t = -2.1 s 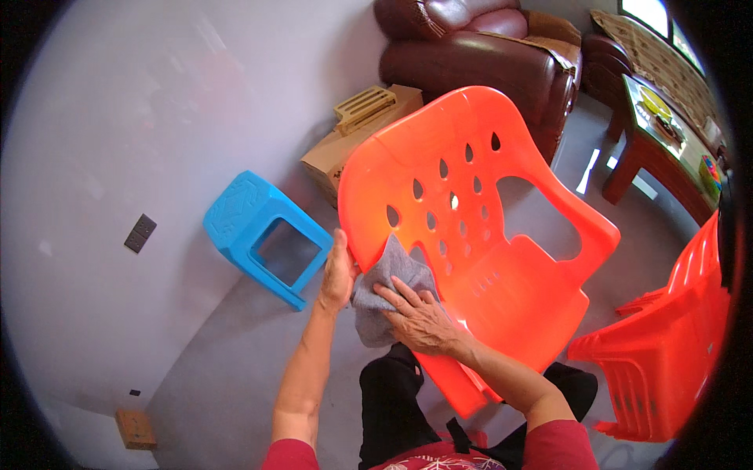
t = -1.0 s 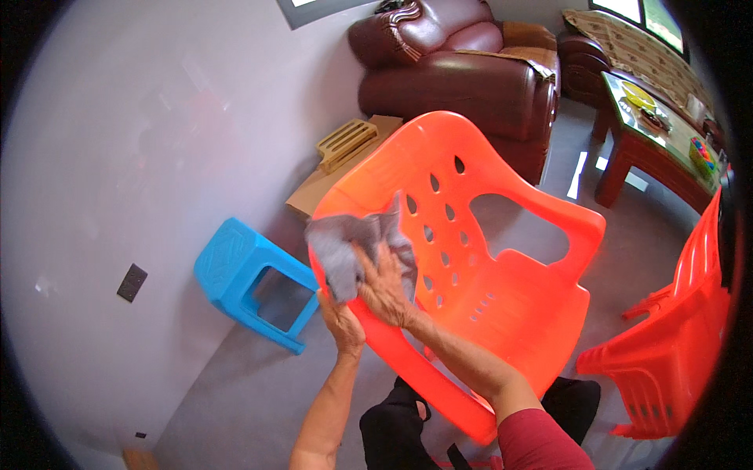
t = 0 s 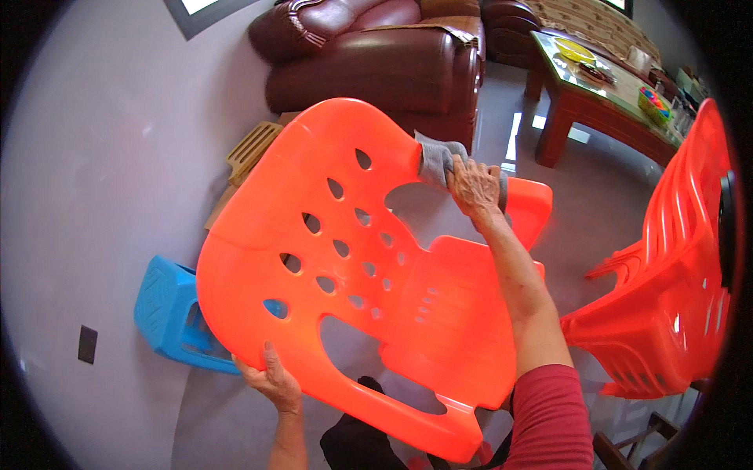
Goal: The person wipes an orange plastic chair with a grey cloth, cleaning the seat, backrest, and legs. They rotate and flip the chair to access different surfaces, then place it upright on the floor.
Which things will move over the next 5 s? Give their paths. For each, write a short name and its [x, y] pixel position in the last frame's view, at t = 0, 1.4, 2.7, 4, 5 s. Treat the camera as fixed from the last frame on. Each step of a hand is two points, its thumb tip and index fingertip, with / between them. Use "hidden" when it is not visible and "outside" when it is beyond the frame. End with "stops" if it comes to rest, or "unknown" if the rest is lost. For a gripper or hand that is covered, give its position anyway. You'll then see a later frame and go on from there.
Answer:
orange plastic chair: [406, 294] [392, 298] [395, 269] [399, 301] [411, 306]
grey cloth: [451, 164] [419, 258] [413, 284] [353, 287] [425, 432]
left hand: [265, 344]/[248, 337] [266, 344]/[249, 333] [267, 339]/[248, 329] [266, 333]/[252, 329] [261, 324]/[243, 309]
right hand: [448, 174]/[458, 162] [396, 288]/[402, 262] [384, 304]/[394, 285] [318, 322]/[316, 303] [446, 452]/[428, 455]

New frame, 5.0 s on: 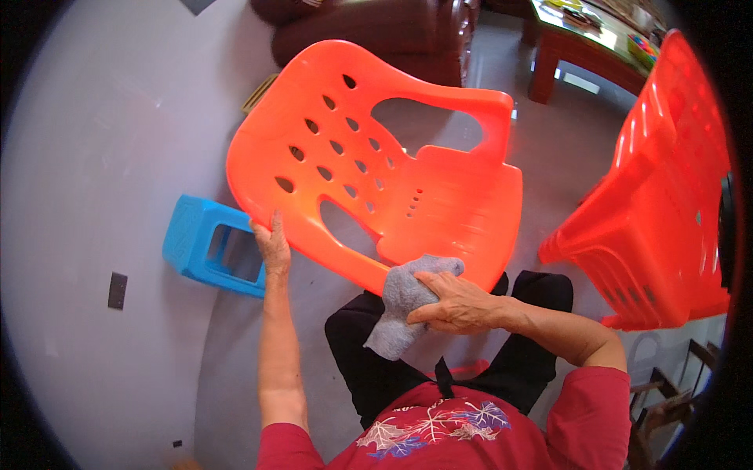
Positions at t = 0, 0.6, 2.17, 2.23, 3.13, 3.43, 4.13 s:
orange plastic chair: [397, 196] [413, 189] [421, 189] [421, 192] [400, 179] [396, 187] [396, 117]
grey cloth: [407, 300] [464, 271] [503, 270] [497, 278] [463, 74] [454, 92] [521, 149]
left hand: [275, 211]/[262, 206] [413, 276]/[407, 275] [405, 269]/[406, 272] [404, 269]/[405, 273] [392, 283]/[365, 261] [357, 277]/[342, 271] [301, 187]/[289, 179]
right hand: [428, 324]/[411, 324] [468, 301]/[462, 291] [483, 281]/[479, 285] [477, 287]/[476, 291] [474, 91]/[480, 83] [465, 118]/[475, 104] [497, 163]/[526, 161]

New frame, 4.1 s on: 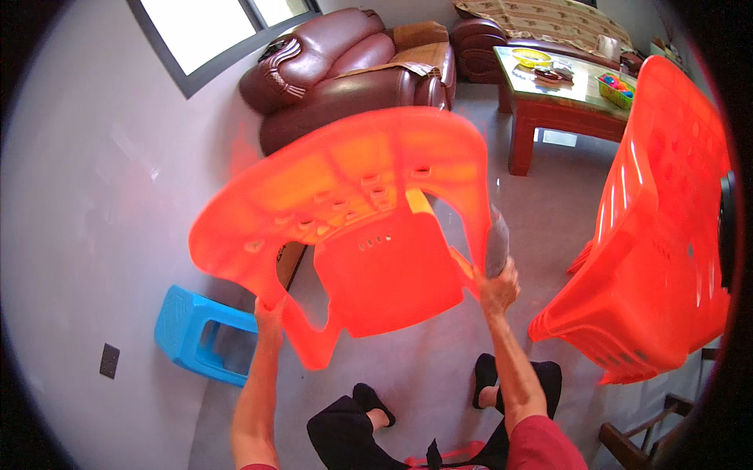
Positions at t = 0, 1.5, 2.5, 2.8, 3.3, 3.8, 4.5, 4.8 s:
orange plastic chair: [371, 229] [363, 358] [360, 361] [355, 366] [355, 358] [363, 358] [359, 372] [353, 375]
grey cloth: [498, 244] [371, 323] [354, 343] [352, 321] [322, 452] [336, 310] [300, 427] [312, 448]
left hand: [283, 297]/[272, 289] outside/[332, 460] outside/[341, 469] outside/[341, 469] outside/[344, 462] outside outside/[348, 461] [354, 469]/[341, 454]
right hand: [474, 263]/[504, 255] [385, 319]/[380, 311] [365, 346]/[365, 341] [354, 333]/[354, 329] [337, 465]/[334, 460] [346, 319]/[350, 314] [319, 448]/[320, 444] [334, 459]/[329, 456]

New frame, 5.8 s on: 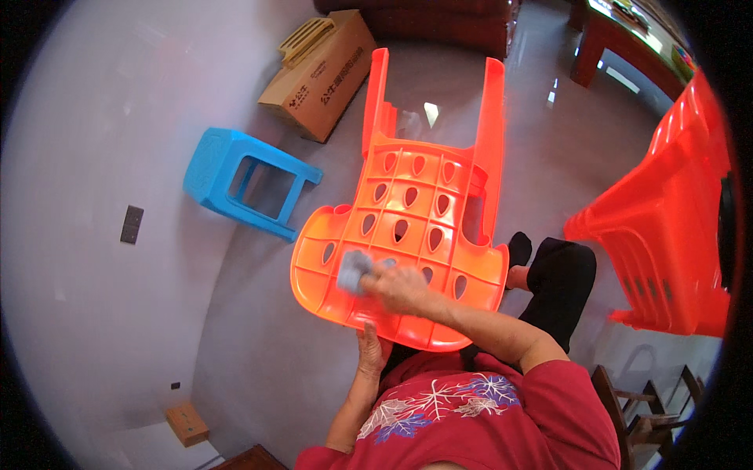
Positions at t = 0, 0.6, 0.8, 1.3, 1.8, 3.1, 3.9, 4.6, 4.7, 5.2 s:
orange plastic chair: [406, 211] [406, 216] [410, 216] [411, 216] [418, 212] [412, 218] [434, 216] [523, 269] [523, 258] [505, 227]
grey cloth: [356, 271] [424, 193] [443, 156] [427, 278] [490, 237] [427, 311] [483, 269] [483, 325] [487, 323] [482, 291]
left hand: [367, 322]/[374, 301] [375, 329]/[368, 311] [373, 328]/[366, 310] [366, 316]/[365, 301] [358, 315]/[366, 297] [346, 313]/[358, 294] [339, 305]/[348, 285] [469, 369]/[484, 310] [459, 358]/[479, 298] [458, 338]/[440, 272]
right hand: [378, 289]/[373, 283] [447, 201]/[447, 198] [454, 168]/[455, 167] [433, 304]/[439, 297] [492, 255]/[494, 251] [447, 322]/[448, 313] [486, 287]/[490, 283] [487, 348]/[493, 339] [498, 347]/[498, 335] [495, 301]/[484, 307]

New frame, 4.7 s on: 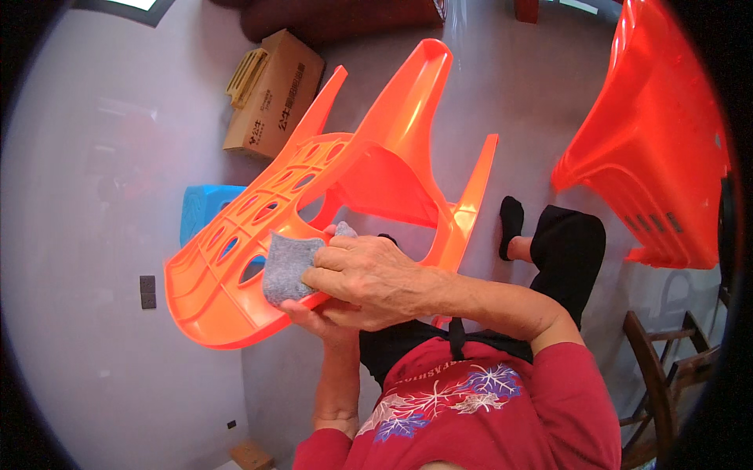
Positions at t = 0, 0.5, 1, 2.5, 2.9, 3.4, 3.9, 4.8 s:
orange plastic chair: [347, 188] [337, 166] [342, 161] [326, 155] [327, 160] [324, 156] [328, 154] [330, 148]
grey cloth: [294, 267] [380, 246] [423, 242] [375, 144] [387, 49] [369, 130] [397, 55] [403, 97]
left hand: [270, 307]/[312, 246] [263, 285]/[273, 230] [252, 267]/[262, 227] [272, 258]/[282, 226] [286, 271]/[295, 240] [284, 265]/[295, 232] [289, 264]/[297, 232] [280, 259]/[287, 224]
right hand: [329, 296]/[321, 281] [397, 255]/[392, 265] [436, 237]/[438, 234] [377, 161]/[374, 143] [392, 62]/[395, 62] [364, 145]/[361, 142] [393, 73]/[397, 63] [401, 113]/[404, 105]

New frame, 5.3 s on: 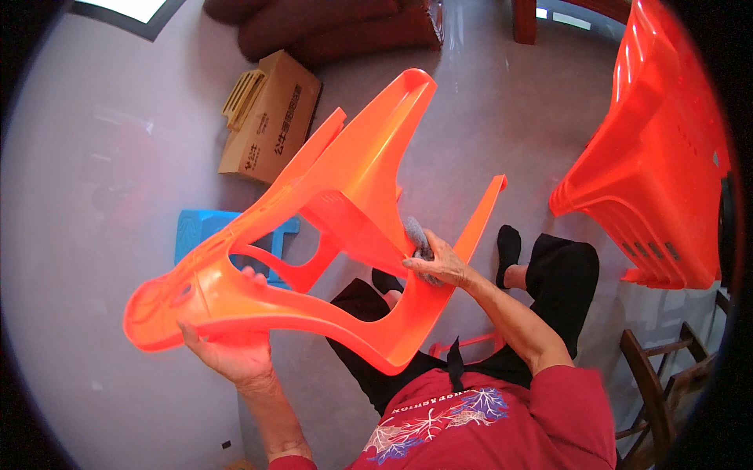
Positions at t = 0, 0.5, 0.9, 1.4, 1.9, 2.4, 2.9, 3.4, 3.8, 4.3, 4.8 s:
orange plastic chair: [324, 217] [330, 218] [328, 228] [329, 228] [342, 224] [349, 212] [363, 201] [374, 203] [363, 196] [326, 228] [325, 214]
grey cloth: [418, 241] [423, 272] [469, 260] [424, 282] [479, 228] [506, 192] [457, 243] [505, 179] [455, 285] [426, 273] [383, 162]
left hand: [194, 326]/[214, 274] [312, 325]/[273, 296] [312, 344]/[276, 312] [295, 327]/[265, 294] [274, 287]/[255, 260] [253, 242]/[250, 238] [266, 214]/[268, 221] [289, 203]/[291, 220] [291, 198]/[295, 215] [310, 240]/[300, 242] [377, 270]/[339, 260]
right hand: [410, 260]/[413, 243] [426, 293]/[434, 280] [476, 261]/[481, 256] [436, 286]/[436, 286] [476, 245]/[489, 231] [481, 209]/[496, 189] [444, 267]/[454, 246] [484, 187]/[495, 175] [451, 300]/[457, 274] [441, 292]/[450, 278] [397, 185]/[406, 169]

